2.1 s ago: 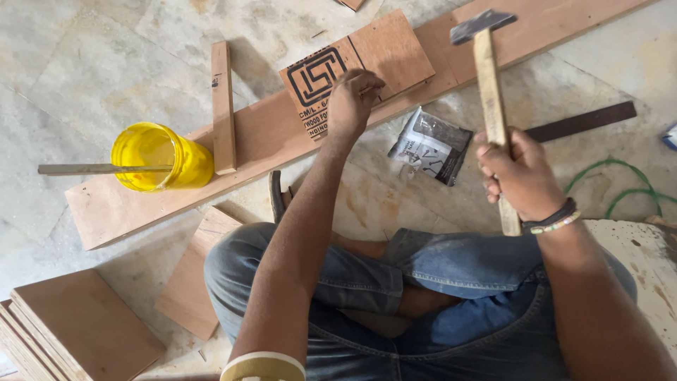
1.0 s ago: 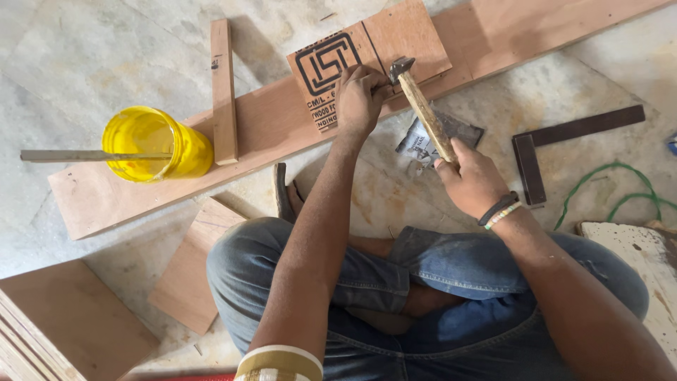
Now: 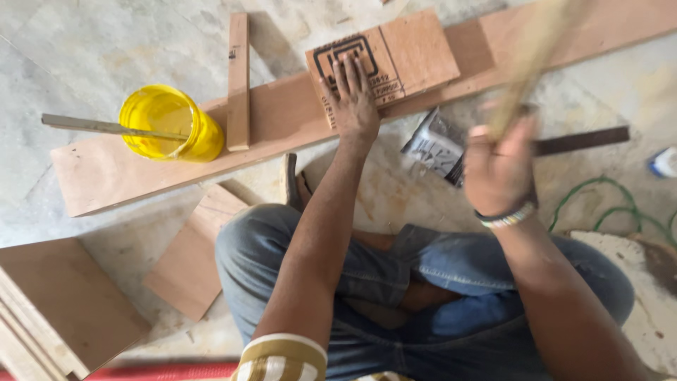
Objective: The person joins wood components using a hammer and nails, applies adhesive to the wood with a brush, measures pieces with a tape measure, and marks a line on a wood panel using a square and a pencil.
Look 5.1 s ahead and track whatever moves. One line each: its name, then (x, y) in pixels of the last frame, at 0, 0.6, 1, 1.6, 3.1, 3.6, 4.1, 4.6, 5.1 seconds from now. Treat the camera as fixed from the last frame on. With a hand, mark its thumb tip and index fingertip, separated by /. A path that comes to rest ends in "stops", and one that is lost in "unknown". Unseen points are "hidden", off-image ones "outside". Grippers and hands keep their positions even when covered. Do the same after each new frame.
wooden-handled hammer: (524, 69) (432, 119) (430, 125) (476, 62) (625, 46) (584, 36) (474, 124) (442, 192) (439, 183)
left hand: (362, 96)/(354, 55) (364, 95)/(353, 56) (368, 101)/(356, 57) (370, 96)/(358, 57) (380, 109)/(358, 58) (384, 113)/(357, 60) (383, 108)/(356, 58) (384, 91)/(346, 57) (340, 86)/(330, 93)
right hand: (472, 123)/(482, 113) (448, 143)/(450, 138) (450, 142)/(462, 126) (489, 131)/(491, 128) (555, 111)/(559, 110) (521, 114)/(523, 112) (503, 170)/(504, 166) (479, 212)/(480, 200) (466, 197)/(468, 179)

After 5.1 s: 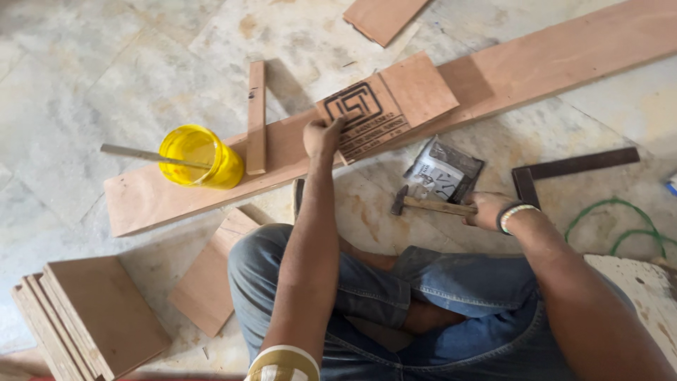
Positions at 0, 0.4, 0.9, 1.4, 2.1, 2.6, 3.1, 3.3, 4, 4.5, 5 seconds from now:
layered plywood assembly with printed logo: (388, 107) (420, 96) (467, 116) (466, 139) (455, 159) (473, 172) (88, 232) (47, 274) (129, 278) stops
left hand: (344, 117)/(335, 124) (400, 105)/(383, 92) (459, 136)/(449, 104) (447, 150)/(440, 134) (442, 149)/(430, 105) (450, 161)/(447, 128) (99, 263)/(63, 258) (64, 285)/(40, 304) (145, 281)/(91, 301) (146, 284)/(93, 301) (227, 258)/(193, 247)
right hand: (464, 221)/(467, 204) (471, 168)/(494, 126) (475, 159)/(498, 129) (466, 171)/(495, 145) (458, 189)/(487, 155) (395, 165)/(403, 143) (276, 252)/(273, 233) (287, 245)/(284, 228) (419, 166)/(418, 152) (470, 162)/(471, 145) (458, 148)/(461, 135)

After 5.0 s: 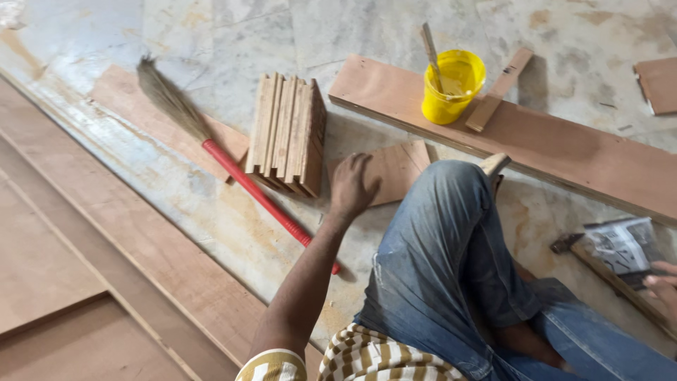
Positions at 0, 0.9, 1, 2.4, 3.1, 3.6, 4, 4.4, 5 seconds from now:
layered plywood assembly with printed logo: (306, 138) (306, 138) (306, 138) (303, 122) (363, 176) (547, 124) (554, 144) (569, 148) (600, 162)
narrow plywood strip: (500, 89) (518, 90) (515, 90) (574, 241) (568, 258) (580, 228) (589, 205) (598, 183) (630, 190)
left hand: (372, 182)/(359, 152) (499, 138)/(489, 96) (492, 135)/(483, 107) (321, 142)/(288, 117) (350, 195)/(343, 160) (572, 165)/(577, 156) (567, 186)/(588, 180) (532, 115)/(510, 108) (564, 156)/(539, 141)
right hand: (641, 270)/(649, 263) (631, 324)/(642, 309) (620, 322)/(633, 305) (573, 272)/(595, 266) (572, 295)/(583, 271) (531, 234)/(544, 216) unknown

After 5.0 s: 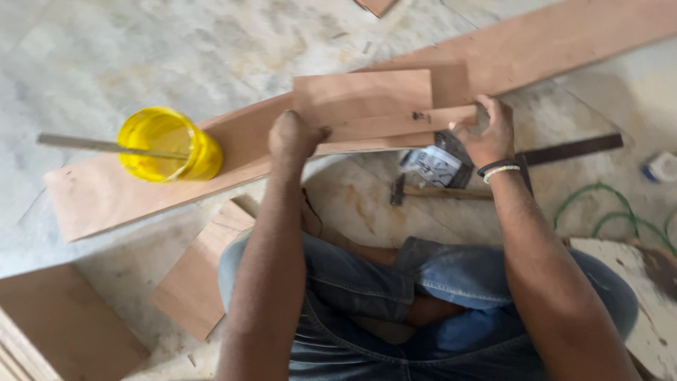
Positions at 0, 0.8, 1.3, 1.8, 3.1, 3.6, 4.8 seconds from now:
narrow plywood strip: (397, 124) (394, 129) (384, 131) (401, 121) (386, 131) (389, 132) (384, 128)
blue and white tape measure: (661, 167) (661, 167) (638, 175) (552, 130) (491, 145) (488, 146) (487, 132)
left hand: (331, 130)/(303, 130) (352, 154)/(352, 115) (349, 141)/(348, 115) (414, 143)/(410, 133) (304, 146)/(295, 147) (309, 147)/(297, 144) (403, 188)/(415, 128)
right hand: (453, 125)/(474, 104) (607, 135)/(630, 126) (617, 185)/(633, 169) (522, 142)/(507, 135) (473, 143)/(477, 140) (476, 143)/(470, 135) (460, 100)/(472, 104)

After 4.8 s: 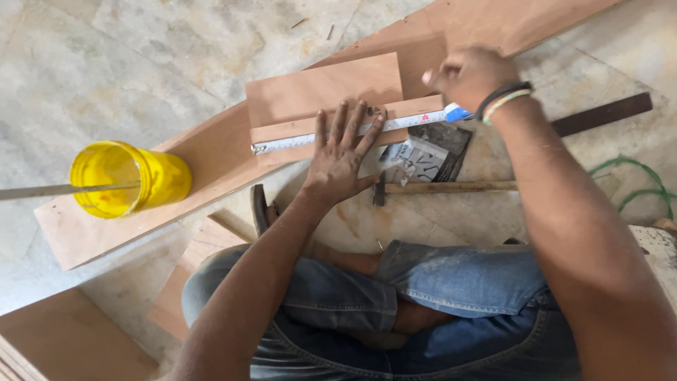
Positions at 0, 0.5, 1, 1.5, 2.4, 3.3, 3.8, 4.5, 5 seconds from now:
narrow plywood strip: (347, 120) (346, 125) (348, 123) (357, 128) (355, 125) (345, 133) stops
blue and white tape measure: (458, 112) (450, 146) (417, 151) (433, 143) (466, 124) stops
light blue pencil: hidden hidden (533, 78) (446, 129) (482, 99) (443, 117) (442, 112) stops
left hand: (377, 181)/(380, 115) (376, 182)/(382, 117) (377, 182)/(383, 118) (381, 183)/(390, 120) (377, 183)/(387, 123) (381, 147)/(369, 116) (376, 153)/(374, 131) stops
right hand: (425, 77)/(443, 78) (497, 24)/(487, 34) (489, 79)/(479, 93) (428, 145)/(449, 134) (486, 80)/(476, 123) (417, 114)/(420, 111) (416, 117)/(418, 115) stops

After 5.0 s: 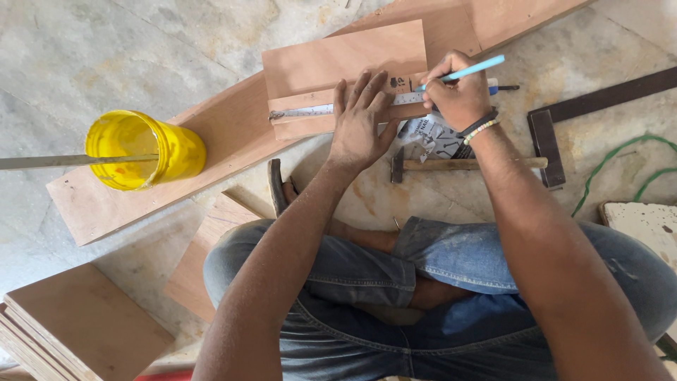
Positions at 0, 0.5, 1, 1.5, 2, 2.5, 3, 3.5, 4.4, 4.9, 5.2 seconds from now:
narrow plywood strip: (362, 97) (370, 92) (366, 120) (371, 112) (379, 99) (377, 99) (373, 96) (372, 96) (379, 101) stops
blue and white tape measure: (492, 88) (482, 92) (466, 165) (482, 221) stops
dark metal try square: (577, 107) (577, 107) (577, 107) (615, 99) (594, 63) (413, 57) (404, 69) stops
light blue pencil: (461, 73) (488, 99) (483, 142) (543, 111) (544, 105) (463, 144) (441, 138) (431, 134) (435, 132) (435, 129) (487, 109)
left hand: (396, 120)/(391, 95) (389, 118)/(389, 90) (373, 149)/(370, 107) (367, 130)/(371, 94) (378, 119)/(374, 84) (404, 162)/(398, 101) (380, 154)/(382, 130) (373, 149)/(370, 85) (377, 150)/(376, 91) stops
right hand: (433, 78)/(437, 78) (475, 100)/(483, 66) (466, 156)/(466, 136) (532, 113)/(548, 113) (540, 89)/(563, 91) (431, 130)/(423, 117) (415, 123)/(406, 122) (402, 117)/(394, 129) (413, 113)/(401, 119) (420, 110)/(409, 118) (481, 91)/(462, 101)

